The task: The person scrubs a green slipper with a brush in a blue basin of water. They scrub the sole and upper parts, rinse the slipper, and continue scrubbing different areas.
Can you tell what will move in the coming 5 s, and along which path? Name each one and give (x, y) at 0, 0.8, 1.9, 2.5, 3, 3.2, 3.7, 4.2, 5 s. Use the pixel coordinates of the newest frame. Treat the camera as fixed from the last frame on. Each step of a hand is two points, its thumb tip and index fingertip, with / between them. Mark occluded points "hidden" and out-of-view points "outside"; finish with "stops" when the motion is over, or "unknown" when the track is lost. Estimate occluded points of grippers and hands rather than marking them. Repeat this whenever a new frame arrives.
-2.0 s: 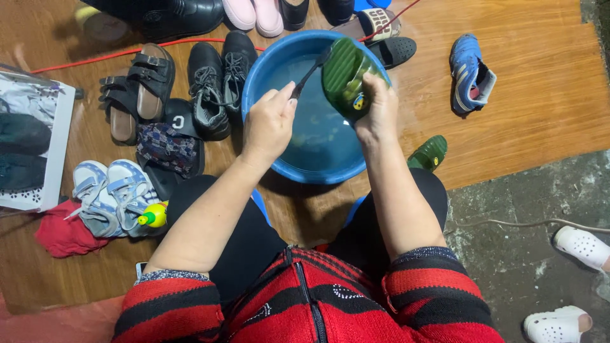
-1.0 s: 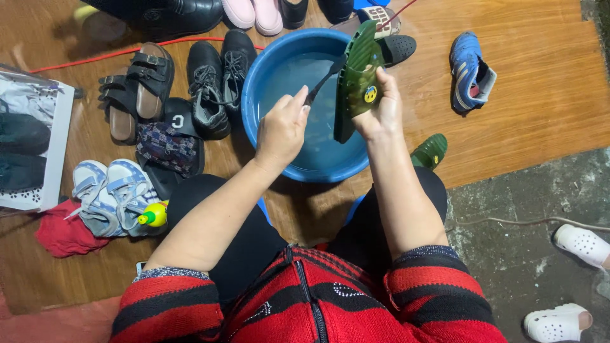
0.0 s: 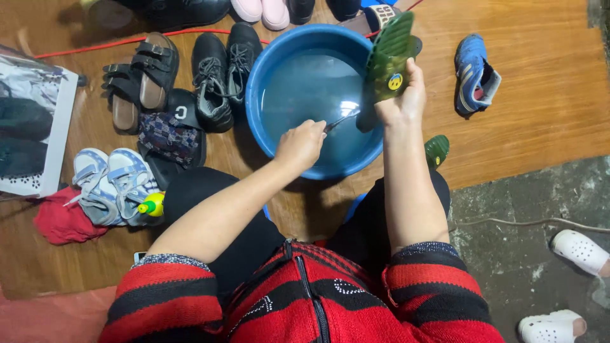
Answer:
green slipper with smiley badge: (386, 69) (295, 79) (306, 95) (295, 80) (286, 83) (282, 83) (291, 86) (287, 88) (293, 94)
black scrubbing brush: (340, 121) (323, 87) (378, 102) (361, 99) (350, 96) (346, 96) (329, 95) (312, 96) (328, 98)
left hand: (324, 134)/(317, 138) (314, 108)/(310, 101) (308, 87)/(310, 82) (291, 81)/(294, 77) (297, 99)/(305, 89) (298, 99)/(296, 101) (306, 104)/(305, 99) (304, 107)/(298, 105) (300, 118)/(294, 116)
right hand: (407, 58)/(400, 51) (311, 87)/(319, 93) (372, 107)/(361, 86) (349, 146)/(347, 145) (364, 127)/(363, 125) (352, 112)/(352, 101) (338, 115)/(335, 102) (324, 117)/(323, 105) (341, 113)/(338, 101)

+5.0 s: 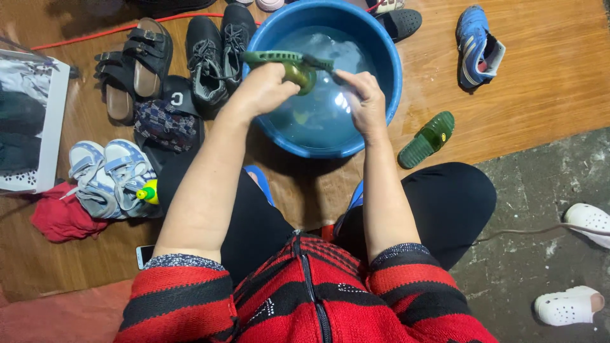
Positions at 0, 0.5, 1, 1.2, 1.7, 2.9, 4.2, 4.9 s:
green slipper with smiley badge: (290, 67) (286, 58) (284, 51) (280, 52) (275, 49) (301, 66) (283, 46) (306, 64)
black scrubbing brush: (327, 71) (321, 67) (341, 64) (334, 67) (309, 69) (336, 66) (330, 58) (337, 65)
left hand: (298, 91)/(292, 92) (294, 79)/(298, 77) (293, 70)/(301, 64) (290, 71)/(298, 65) (292, 68)/(292, 71) (322, 85)/(316, 63) (301, 76)/(297, 78) (308, 68)/(304, 65)
right hand: (341, 86)/(337, 73) (335, 88)/(333, 74) (343, 88)/(346, 75) (336, 92)/(339, 78) (319, 97)/(317, 84) (347, 98)/(341, 69) (349, 99)/(341, 73) (348, 105)/(342, 78)

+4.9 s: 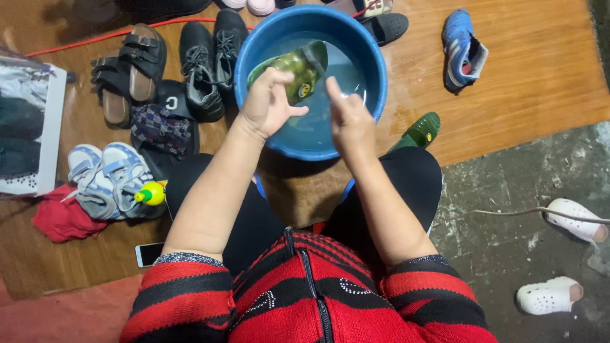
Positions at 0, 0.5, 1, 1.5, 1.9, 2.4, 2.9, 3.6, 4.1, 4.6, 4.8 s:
green slipper with smiley badge: (291, 72) (296, 60) (276, 55) (283, 43) (285, 46) (291, 43) (291, 50) (276, 50) (272, 62) (258, 61) (251, 60)
black scrubbing brush: (321, 72) (297, 81) (304, 74) (310, 74) (315, 68) (321, 68) (334, 60) (316, 64) (327, 64) (315, 103) (318, 66)
left hand: (292, 76)/(289, 74) (246, 25)/(309, 37) (221, 20)/(285, 23) (195, 30)/(277, 22) (196, 37)/(273, 31) (205, 39)/(275, 26) (230, 19)/(291, 32) (207, 17)/(272, 34) (215, 20)/(271, 45) (207, 22)/(258, 44) (207, 20)/(254, 43)
right hand: (333, 109)/(326, 85) (317, 113)/(310, 92) (320, 106)/(312, 84) (317, 114)/(316, 89) (315, 103)/(321, 79) (311, 102)/(324, 72) (330, 93)/(340, 67) (323, 95)/(320, 70) (332, 89)/(334, 71) (324, 120)/(317, 106) (329, 96)/(324, 74)

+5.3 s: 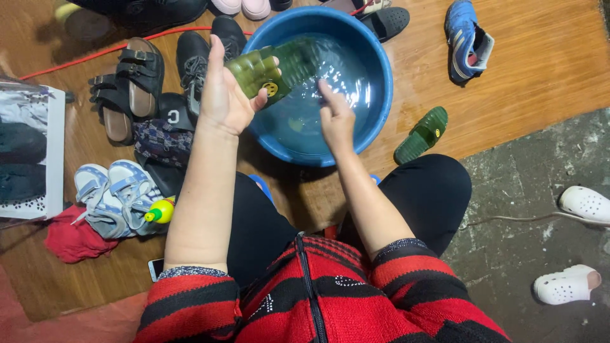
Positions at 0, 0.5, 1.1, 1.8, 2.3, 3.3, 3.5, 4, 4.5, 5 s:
black scrubbing brush: (316, 76) (293, 87) (304, 76) (307, 77) (309, 75) (294, 86) (311, 72) (313, 71) (317, 71) (326, 64)
left hand: (212, 38)/(268, 54) (207, 37)/(261, 53) (199, 37)/(254, 50) (202, 38)/(257, 53) (215, 39)/(267, 58) (222, 41)/(266, 55) (222, 42)/(265, 56) (219, 42)/(263, 57) (223, 44)/(266, 58) (255, 60)/(262, 62)
right hand: (327, 108)/(321, 83) (313, 115)/(300, 90) (320, 109)/(310, 86) (322, 109)/(313, 84) (321, 106)/(314, 83) (312, 112)/(302, 92) (324, 106)/(318, 82) (325, 105)/(320, 82) (326, 102)/(322, 80) (332, 100)/(333, 77)

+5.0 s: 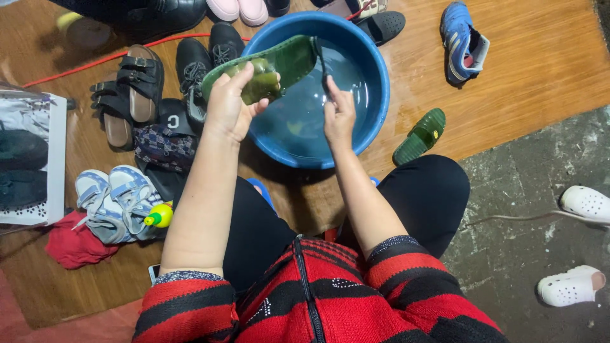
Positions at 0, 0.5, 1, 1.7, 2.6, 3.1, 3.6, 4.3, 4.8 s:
black scrubbing brush: (323, 67) (284, 83) (286, 91) (293, 90) (309, 79) (321, 74) (324, 72) (293, 88) (285, 91)
left hand: (253, 63)/(259, 64) (294, 89)/(280, 101) (293, 97)/(273, 106) (289, 98)/(274, 106) (275, 88)/(276, 93) (273, 81)/(272, 91) (274, 80)/(269, 95) (270, 97)/(267, 101) (273, 99)/(270, 103)
right hand: (330, 102)/(330, 79) (312, 116)/(299, 95) (314, 112)/(303, 97) (318, 112)/(306, 98) (325, 109)/(322, 92) (329, 104)/(330, 87) (332, 103)/(334, 86) (311, 115)/(305, 98) (306, 117)/(299, 101)

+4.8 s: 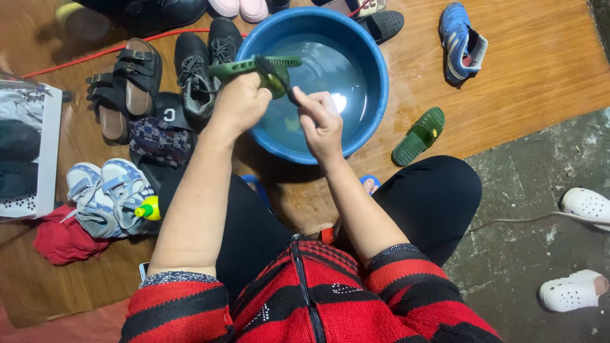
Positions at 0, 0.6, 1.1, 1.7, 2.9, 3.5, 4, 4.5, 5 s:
green slipper with smiley badge: (255, 71) (252, 69) (256, 67) (255, 64) (250, 64) (250, 62) (243, 59) (243, 64) (246, 71)
black scrubbing brush: (281, 80) (284, 85) (285, 85) (296, 79) (301, 76) (320, 68) (322, 68) (327, 91) (318, 76)
left hand: (269, 89)/(265, 94) (266, 89)/(258, 96) (264, 89)/(258, 96) (261, 88)/(254, 96) (260, 79)/(259, 87) (263, 80)/(266, 77) (250, 82)/(253, 86) (238, 65)/(237, 59) (225, 54)/(238, 51)
right hand: (302, 108)/(295, 90) (308, 109)/(300, 90) (309, 109)/(300, 92) (317, 105)/(309, 88) (318, 104)/(312, 86) (329, 100)/(329, 83) (332, 100)/(331, 81) (332, 113)/(332, 95) (326, 103)/(325, 85)

